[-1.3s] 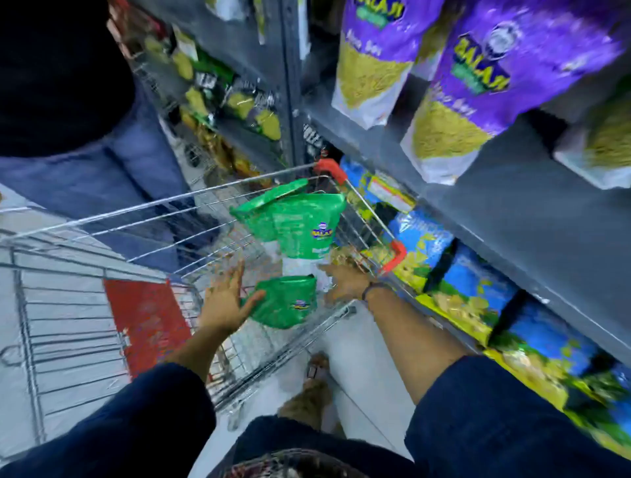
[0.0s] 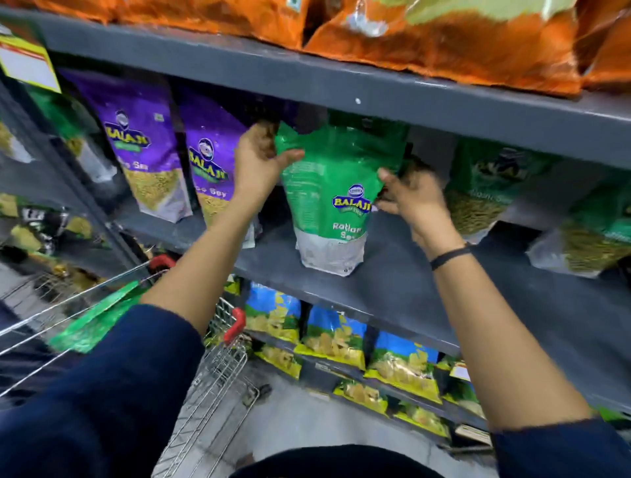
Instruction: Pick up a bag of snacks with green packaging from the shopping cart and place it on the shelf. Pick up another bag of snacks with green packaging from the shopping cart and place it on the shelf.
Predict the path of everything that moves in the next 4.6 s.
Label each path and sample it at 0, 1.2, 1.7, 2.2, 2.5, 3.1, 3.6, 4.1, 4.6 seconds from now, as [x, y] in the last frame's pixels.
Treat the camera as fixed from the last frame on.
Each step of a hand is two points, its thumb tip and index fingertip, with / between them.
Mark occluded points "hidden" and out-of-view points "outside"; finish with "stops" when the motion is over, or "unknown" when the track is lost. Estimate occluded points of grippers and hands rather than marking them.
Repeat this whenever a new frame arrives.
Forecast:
green Balaji snack bag: [335, 199] [355, 182] stops
green Balaji snack bag: [107, 325] [107, 325] [107, 325] [136, 315] [132, 329] [371, 262] [520, 229] [523, 224] [527, 219]
left hand: [303, 162]/[291, 143] [319, 205]/[323, 209] [163, 312]/[173, 317] [142, 338]/[138, 339] [125, 346]/[120, 350] [321, 243]/[307, 242] [469, 215]/[443, 213] [459, 229]/[449, 234] [457, 237]/[446, 236]
right hand: [380, 175]/[375, 172] [356, 233]/[365, 225] [229, 280]/[231, 279] [164, 312]/[196, 297] [160, 328]/[178, 320] [393, 233]/[404, 218] [524, 234]/[528, 236] [519, 268]/[497, 269] [521, 262]/[510, 261]

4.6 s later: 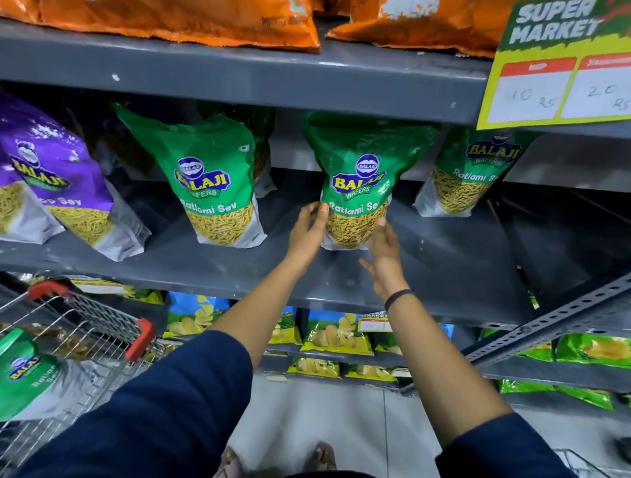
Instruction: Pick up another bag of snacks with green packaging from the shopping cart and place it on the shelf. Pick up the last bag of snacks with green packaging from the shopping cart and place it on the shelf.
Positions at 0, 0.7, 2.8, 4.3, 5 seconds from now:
green Balaji snack bag: [360, 180] hidden [328, 192] [328, 192] [330, 200]
green Balaji snack bag: [39, 379] [53, 377] [475, 221] [507, 214] [507, 214]
left hand: [324, 208]/[321, 208] outside [453, 188]/[453, 205] [342, 247]/[332, 251] [316, 220]/[321, 219]
right hand: [379, 220]/[379, 220] [23, 347]/[29, 350] [555, 201]/[567, 194] [406, 274]/[407, 273] [342, 252]/[366, 223]

